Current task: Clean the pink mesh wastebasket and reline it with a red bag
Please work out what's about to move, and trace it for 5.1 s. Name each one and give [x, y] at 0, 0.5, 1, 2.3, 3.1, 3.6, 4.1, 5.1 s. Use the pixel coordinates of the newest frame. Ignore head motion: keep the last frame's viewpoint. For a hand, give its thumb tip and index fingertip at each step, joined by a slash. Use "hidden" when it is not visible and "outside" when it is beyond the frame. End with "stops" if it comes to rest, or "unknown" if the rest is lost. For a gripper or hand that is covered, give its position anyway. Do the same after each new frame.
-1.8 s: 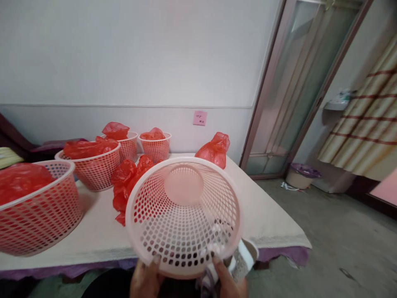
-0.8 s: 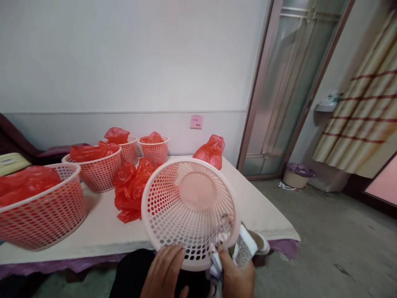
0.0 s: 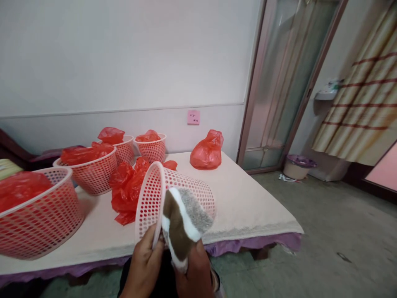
pink mesh wastebasket: [174, 203] [175, 214] hidden [172, 211] [172, 202] [176, 214] [177, 208] [186, 196]
brown, white and grey striped cloth: [183, 223] [197, 190] [167, 227] [214, 205] [187, 219] [193, 218] [208, 218] [195, 223]
left hand: [167, 234]/[170, 221] [161, 225]/[162, 215] unknown
right hand: [177, 254]/[176, 230] [208, 206]/[204, 197] [164, 252]/[160, 227] [198, 221]/[204, 206] [189, 241]/[187, 222] [186, 249]/[189, 228] [192, 237]/[197, 226] [185, 243]/[188, 223]

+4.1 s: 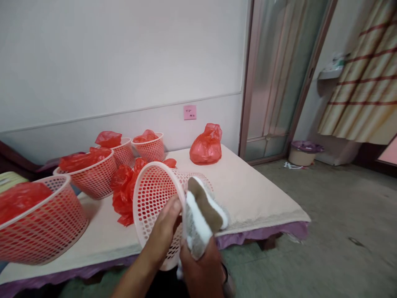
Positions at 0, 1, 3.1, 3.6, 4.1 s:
pink mesh wastebasket: [169, 209] [177, 195] [182, 190] [172, 192] [174, 206]
brown, white and grey striped cloth: [202, 215] [190, 221] [192, 217] [194, 227] [207, 221]
left hand: [180, 203]/[188, 194] [173, 212]/[172, 201] [156, 198]/[160, 196] [146, 192]/[156, 183] [177, 202]/[182, 193]
right hand: [186, 236]/[191, 224] [182, 242]/[183, 222] [189, 236]/[192, 221] [180, 254]/[185, 232] [185, 250]/[188, 236]

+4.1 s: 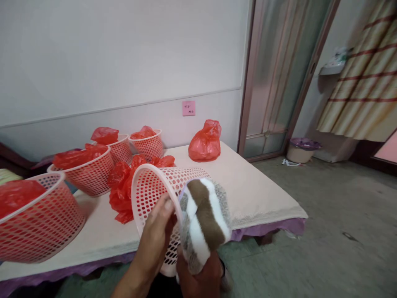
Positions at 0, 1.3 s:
pink mesh wastebasket: [171, 205] [158, 201]
brown, white and grey striped cloth: [205, 220] [192, 213]
left hand: [174, 201]/[179, 192] [132, 209]/[138, 202]
right hand: [183, 250]/[186, 235] [191, 231]/[193, 217]

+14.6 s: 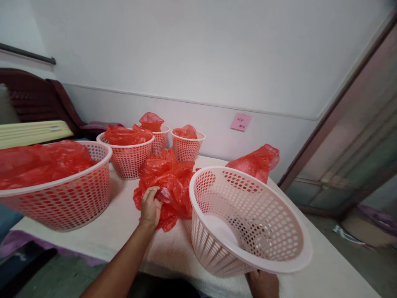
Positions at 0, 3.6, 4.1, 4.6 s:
brown, white and grey striped cloth: [256, 240] [282, 282] stops
red plastic bag: [164, 195] hidden outside [207, 274]

